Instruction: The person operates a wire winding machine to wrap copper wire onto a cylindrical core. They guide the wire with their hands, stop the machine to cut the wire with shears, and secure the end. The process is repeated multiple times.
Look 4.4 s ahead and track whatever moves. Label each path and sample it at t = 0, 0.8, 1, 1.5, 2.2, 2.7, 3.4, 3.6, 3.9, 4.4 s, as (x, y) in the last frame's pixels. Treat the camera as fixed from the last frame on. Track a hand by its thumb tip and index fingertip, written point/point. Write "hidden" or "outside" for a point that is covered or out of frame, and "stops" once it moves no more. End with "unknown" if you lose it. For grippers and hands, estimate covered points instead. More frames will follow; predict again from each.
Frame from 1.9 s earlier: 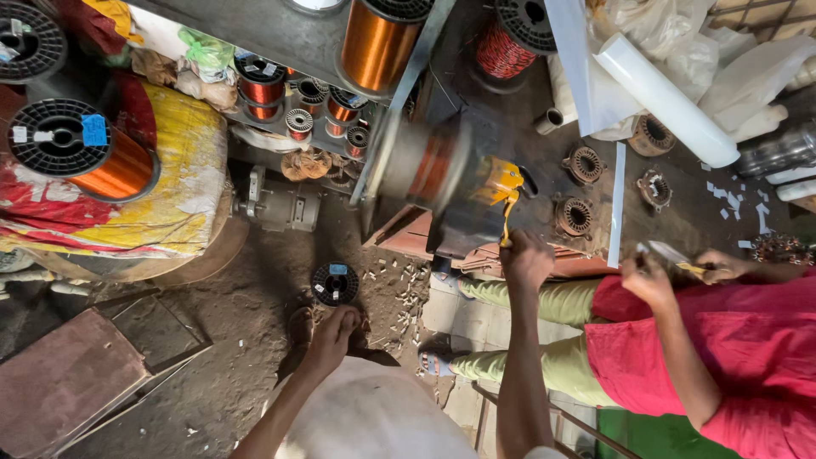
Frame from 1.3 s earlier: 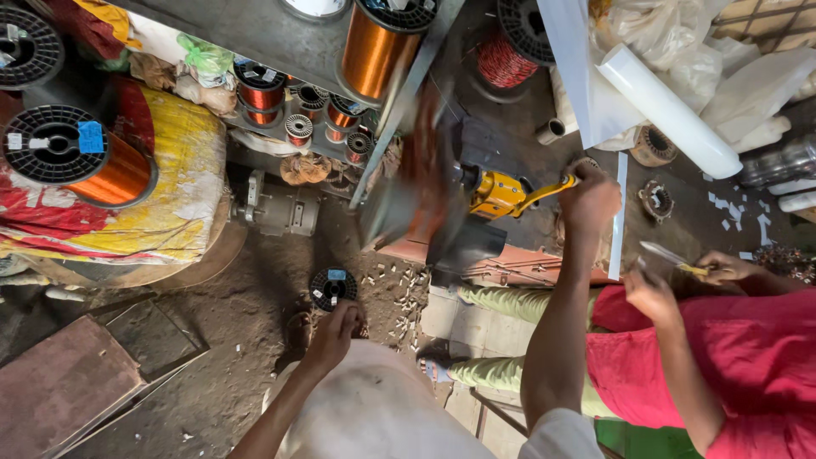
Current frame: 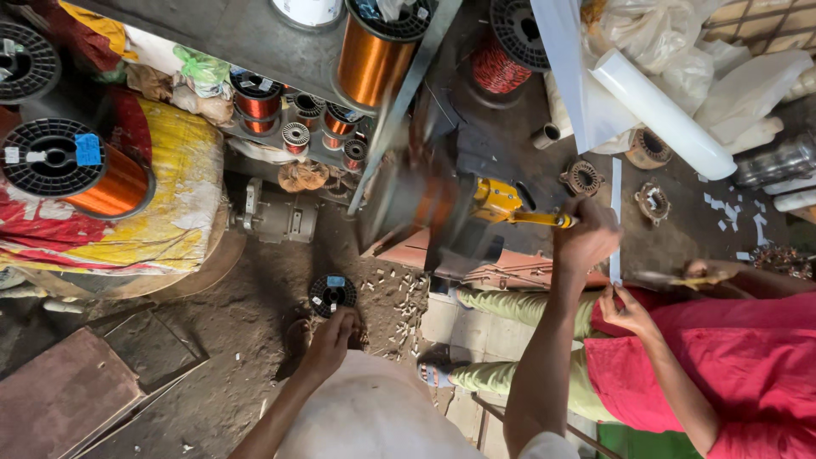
yellow crank handle: (541, 219) (514, 219) (510, 227) (549, 223) (516, 199) (520, 240) (536, 182) (525, 184) (516, 209) (523, 235)
winding frame with copper coil: (427, 198) (413, 166) (420, 146) (447, 159) (419, 155) (443, 141) (432, 160) (420, 157) (432, 142) (431, 142)
right hand: (574, 197)/(572, 213) (508, 224)/(512, 224) (512, 246)/(515, 247) (577, 203)/(577, 217) (508, 208)/(517, 202) (537, 248)/(534, 256) (545, 169)/(553, 166) (531, 180)/(533, 179) (513, 218)/(514, 221) (546, 240)/(540, 252)

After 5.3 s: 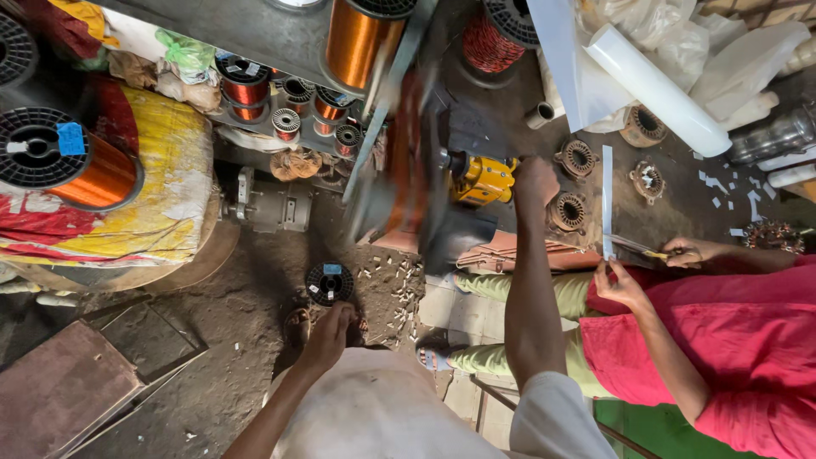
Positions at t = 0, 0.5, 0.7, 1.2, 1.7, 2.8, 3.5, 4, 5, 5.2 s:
yellow crank handle: (514, 167) (497, 207) (505, 223) (535, 192) (520, 172) (508, 212) (506, 215) (504, 217) (503, 235) (513, 238)
winding frame with copper coil: (409, 159) (404, 154) (423, 122) (434, 154) (415, 144) (402, 172) (416, 148) (412, 146) (401, 162) (410, 186)
right hand: (521, 163)/(522, 165) (500, 227)/(500, 225) (520, 229)/(521, 242) (561, 176)/(561, 179) (522, 165)/(530, 160) (503, 220)/(508, 222) (460, 288)/(458, 281) (500, 237)/(505, 222) (511, 243)/(515, 251) (539, 231)/(537, 249)

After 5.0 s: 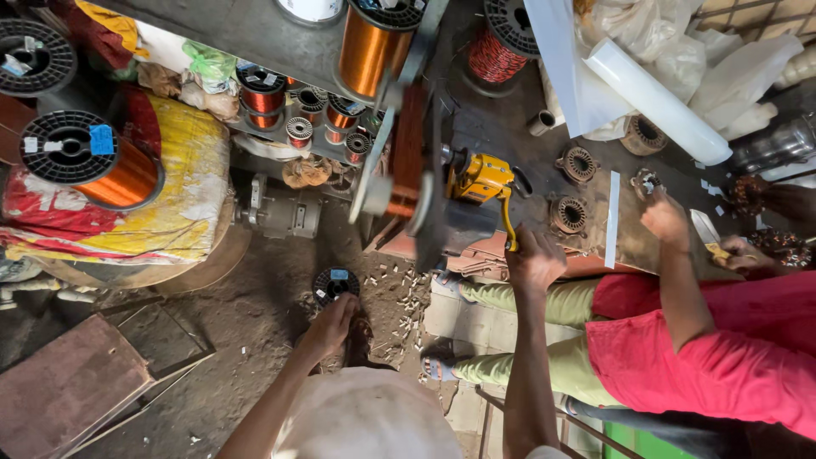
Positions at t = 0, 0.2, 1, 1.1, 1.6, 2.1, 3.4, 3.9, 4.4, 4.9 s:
yellow crank handle: (507, 221) (517, 222) (538, 175) (533, 174) (517, 193) (512, 207) stops
winding frame with copper coil: (411, 153) (418, 174) (423, 139) (423, 149) (415, 176) (428, 150) (420, 140) (422, 133) (415, 130) (393, 148)
left hand: (353, 307)/(355, 306) (356, 301)/(357, 298) (358, 287)/(361, 290) (359, 285)/(361, 287) (361, 279)/(365, 278) (364, 282)/(366, 283) (356, 336)/(359, 335) (388, 177)/(395, 167) (396, 189)/(400, 181) (386, 210)/(390, 195)
right hand: (515, 231)/(519, 238) (542, 218)/(540, 235) (555, 148)/(557, 152) (547, 151)/(547, 152) (515, 178)/(515, 181) (504, 203)/(512, 195) (366, 291)/(368, 267) (370, 282)/(361, 277) (467, 298)/(450, 287) (505, 172)/(503, 169)

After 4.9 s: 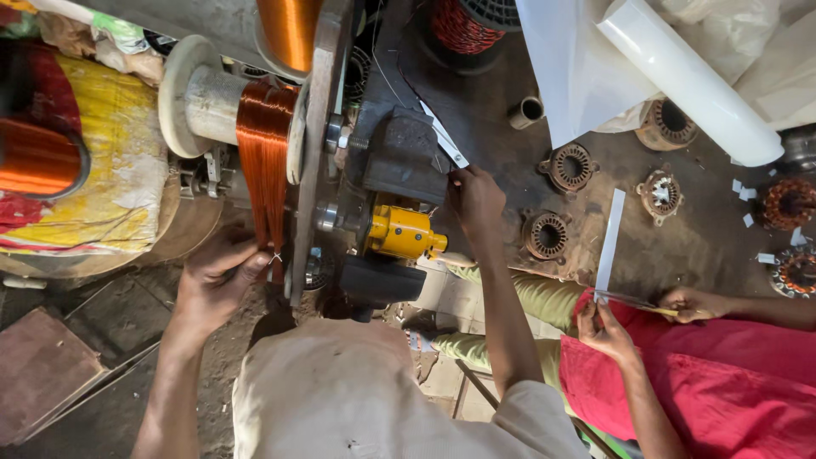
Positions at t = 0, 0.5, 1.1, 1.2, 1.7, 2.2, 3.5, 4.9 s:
winding frame with copper coil: (270, 179) (280, 165) (259, 208) (261, 209) (261, 211) (266, 209) (243, 214) (243, 214)
white tying string: (389, 83) (442, 132) (297, 189) (266, 212) (268, 230) (249, 256) (258, 237) (240, 225)
left hand: (266, 262)/(268, 244) (255, 267)/(257, 252) (237, 279)/(239, 262) (239, 279)/(241, 264) (241, 279)/(246, 268) (241, 275)/(248, 268) (231, 241)/(229, 225) (210, 232)/(204, 218)
right hand: (453, 181)/(450, 177) (499, 189)/(506, 174) (307, 245)/(295, 241) (272, 261)/(256, 262) (276, 224)/(274, 212) (266, 256)/(269, 240) (247, 254)/(247, 238) (249, 244)/(243, 222)

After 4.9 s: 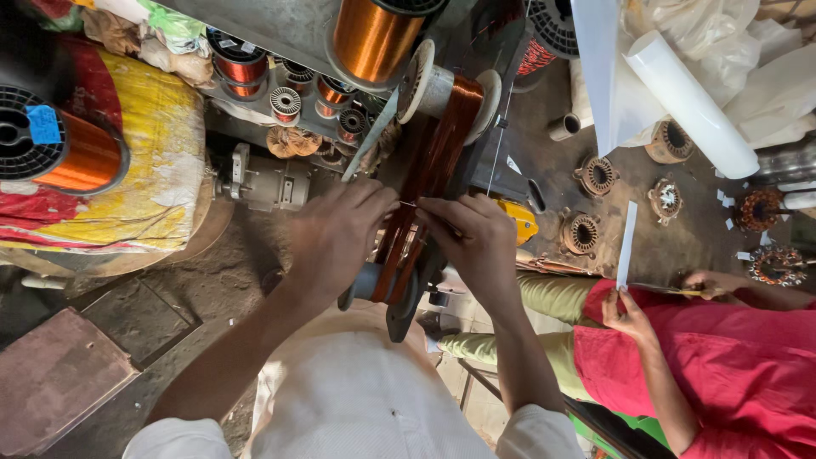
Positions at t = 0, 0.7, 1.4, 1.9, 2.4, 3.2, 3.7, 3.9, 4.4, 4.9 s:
white tying string: (408, 204) (413, 221) (414, 219) (422, 216) (421, 213) (426, 224) (406, 210) (405, 211) (401, 221) (409, 198)
left hand: (393, 208)/(392, 195) (404, 232)/(409, 217) (409, 234)/(402, 220) (414, 229)/(422, 204) (413, 222)/(413, 204) (418, 245)/(414, 223) (380, 236)/(373, 207) (382, 226)/(390, 193) (384, 240)/(396, 212) (380, 232)/(378, 221)
right hand: (423, 218)/(425, 200) (424, 210)/(417, 181) (420, 232)/(421, 214) (434, 227)/(430, 221) (434, 220)/(436, 206) (430, 232)/(429, 224) (443, 232)/(442, 217) (438, 239)/(438, 222) (415, 247)/(422, 228) (517, 202)/(526, 186)

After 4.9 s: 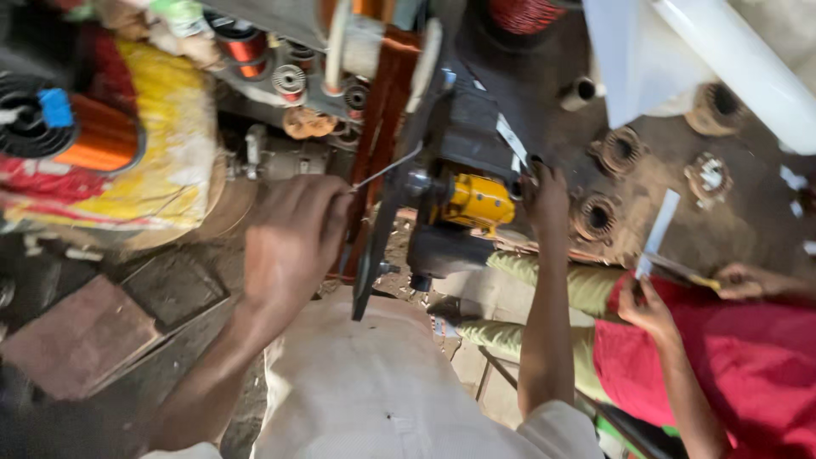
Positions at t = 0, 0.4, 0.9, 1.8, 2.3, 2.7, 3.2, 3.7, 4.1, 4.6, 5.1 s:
winding frame with copper coil: (380, 150) (380, 150) (380, 150) (380, 150) (380, 150) (380, 150) (380, 150) (367, 149) (380, 156) (383, 151) (350, 184)
black-handled shears: (522, 156) (529, 160) (376, 331) (326, 310) (763, 280) (565, 150) (531, 155) (522, 186) stops
white tying string: (388, 168) (373, 193) (381, 191) (359, 145) (556, 89) (513, 122) (511, 105) hidden hidden hidden hidden
left hand: (341, 202)/(337, 190) (327, 225)/(320, 215) (329, 216)/(323, 201) (261, 176)/(258, 162) (653, 192)/(653, 189) (534, 228)/(535, 217) (435, 364)/(473, 355) (350, 200)/(358, 196) (360, 232)/(359, 210) (382, 207)/(375, 201) (271, 256)/(300, 231)
right hand: (523, 175)/(533, 157) (532, 189)/(544, 177) (384, 431)/(349, 368) (326, 406)/(325, 336) (649, 292)/(707, 259) (562, 192)/(579, 168) (546, 180)/(552, 170) (390, 264)/(374, 252) (397, 264)/(380, 240) (395, 260)/(380, 240) (407, 290)/(404, 295)

